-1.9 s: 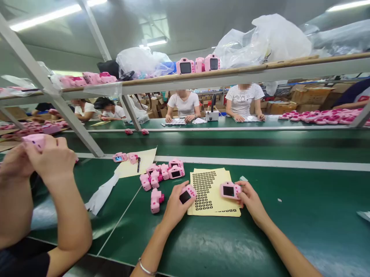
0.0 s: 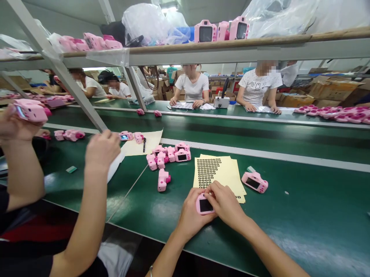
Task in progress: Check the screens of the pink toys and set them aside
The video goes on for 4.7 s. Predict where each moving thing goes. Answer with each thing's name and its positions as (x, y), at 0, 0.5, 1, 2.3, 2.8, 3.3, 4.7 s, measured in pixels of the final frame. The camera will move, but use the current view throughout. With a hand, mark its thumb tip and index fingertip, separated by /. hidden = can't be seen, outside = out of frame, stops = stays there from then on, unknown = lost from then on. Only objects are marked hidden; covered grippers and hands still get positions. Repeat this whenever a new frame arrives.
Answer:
left hand: (217, 212)/(210, 193) (216, 215)/(210, 196) (216, 217)/(211, 197) (215, 212)/(204, 191) (216, 205)/(212, 198) (214, 201)/(207, 195) (214, 201)/(210, 200)

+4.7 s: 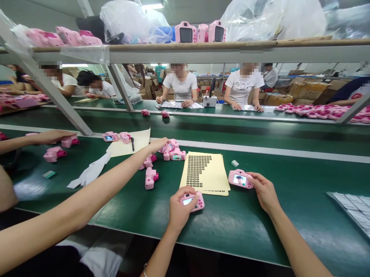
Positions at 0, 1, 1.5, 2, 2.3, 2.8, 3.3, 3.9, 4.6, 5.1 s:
pink toy camera: (193, 202) (194, 202) (194, 202) (192, 203) (192, 205) (191, 202) (236, 211) (290, 177) stops
pink toy camera: (241, 179) (239, 181) (239, 181) (240, 180) (240, 176) (240, 176) (240, 176) (246, 173) (235, 196) (235, 197)
left hand: (199, 196)/(195, 195) (200, 199)/(198, 198) (200, 199)/(198, 198) (202, 204)/(197, 196) (200, 215)/(193, 195) (199, 209)/(193, 192) (241, 225)/(239, 198) (246, 184)/(250, 165) (241, 214)/(235, 187) (238, 212)/(237, 189)
right hand: (247, 178)/(246, 174) (245, 178)/(243, 175) (245, 179)/(243, 175) (245, 181)/(245, 175) (225, 185)/(223, 181) (202, 182)/(202, 183) (257, 173)/(256, 175) (292, 195)/(289, 198) (240, 190)/(239, 194) (239, 191)/(238, 194)

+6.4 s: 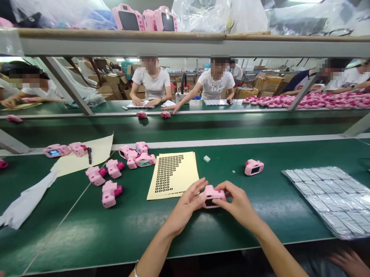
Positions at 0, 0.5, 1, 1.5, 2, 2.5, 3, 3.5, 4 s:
pink toy camera: (212, 197) (241, 170) hidden hidden hidden hidden hidden hidden hidden
pink toy camera: (110, 193) (110, 193) (106, 205) (98, 217) (147, 197) (157, 196) (161, 205) stops
pink toy camera: (146, 160) (146, 160) (146, 160) (145, 170) (197, 179) (201, 180) (206, 185) stops
left hand: (207, 198)/(207, 181) (119, 197)/(105, 184) (106, 218)/(112, 188) (115, 211)/(107, 201) (156, 197)/(151, 189) (160, 194)/(163, 187) (170, 202)/(170, 195) stops
right hand: (215, 198)/(216, 192) (241, 171)/(241, 162) (226, 154)/(224, 145) (149, 170)/(150, 166) (200, 175)/(203, 172) (204, 173)/(205, 172) (207, 177)/(208, 172) (208, 177)/(209, 172) (205, 178)/(206, 171)

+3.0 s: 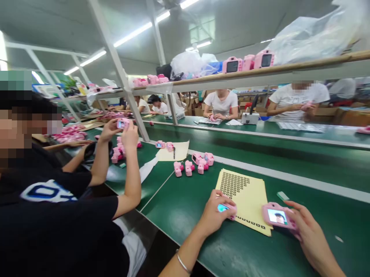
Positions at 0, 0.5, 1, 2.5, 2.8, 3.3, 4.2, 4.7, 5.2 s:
pink toy camera: (227, 209) (225, 212) (226, 210) (218, 210) (218, 211) (218, 213) (225, 217) (262, 233) outside
pink toy camera: (279, 217) (278, 217) (277, 216) (287, 209) stops
left hand: (235, 212)/(235, 205) (235, 214)/(234, 206) (234, 212)/(234, 205) (226, 224)/(217, 201) (227, 224)/(218, 203) (227, 227)/(221, 206) (228, 213)/(227, 208) (239, 219)/(241, 208) (202, 168)/(208, 158)
right hand: (284, 208)/(283, 203) (285, 209)/(283, 203) (282, 208)/(281, 201) (235, 205)/(235, 207) (234, 201)/(234, 205) (223, 204)/(223, 209) (232, 216)/(229, 215) (274, 231)/(268, 225) outside

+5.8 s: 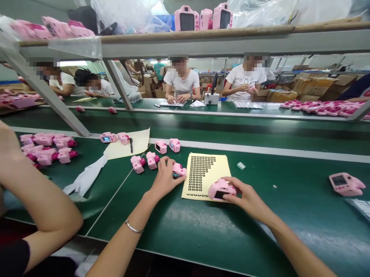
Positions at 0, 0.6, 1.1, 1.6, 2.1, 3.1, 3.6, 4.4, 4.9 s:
pink toy camera: (223, 192) (208, 219) stops
pink toy camera: (179, 169) (174, 195) (177, 200) (182, 204) (185, 209) (183, 211) (187, 194) (201, 209) (204, 208)
left hand: (185, 176)/(176, 164) (177, 184)/(179, 183) (187, 196)/(181, 188) (190, 197)/(186, 194) (194, 205)/(192, 198) (194, 209)/(192, 198) (191, 193)/(180, 179) (211, 198)/(197, 181) (214, 193)/(200, 181)
right hand: (225, 195)/(222, 181) (207, 192)/(207, 194) (205, 191)/(205, 194) (205, 189)/(207, 192) (188, 199)/(190, 202) (187, 204)/(190, 198) (182, 195)/(185, 188) (202, 193)/(200, 184) (206, 185)/(204, 190)

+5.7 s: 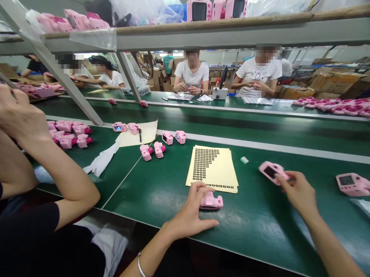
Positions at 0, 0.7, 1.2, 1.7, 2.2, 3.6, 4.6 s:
pink toy camera: (210, 202) (189, 200) (194, 201) (200, 203) (206, 204) (294, 172) hidden
pink toy camera: (273, 172) (323, 178) (323, 178) (323, 178) (323, 178) hidden hidden
pink toy camera: (146, 152) (146, 152) (146, 152) (146, 152) (146, 152) hidden (161, 182)
pink toy camera: (159, 149) (159, 149) (159, 149) (159, 149) (159, 149) (159, 149) (160, 161)
left hand: (218, 223)/(215, 190) (199, 207)/(193, 189) (203, 210)/(194, 190) (210, 210)/(204, 193) (215, 214)/(208, 192) (162, 162)/(162, 146) (168, 189)/(171, 180)
right hand: (276, 175)/(282, 174) (202, 180)/(202, 181) (201, 180)/(202, 183) (202, 191)/(203, 196) (204, 193)/(211, 193) (247, 175)/(249, 166) (163, 166)/(166, 165)

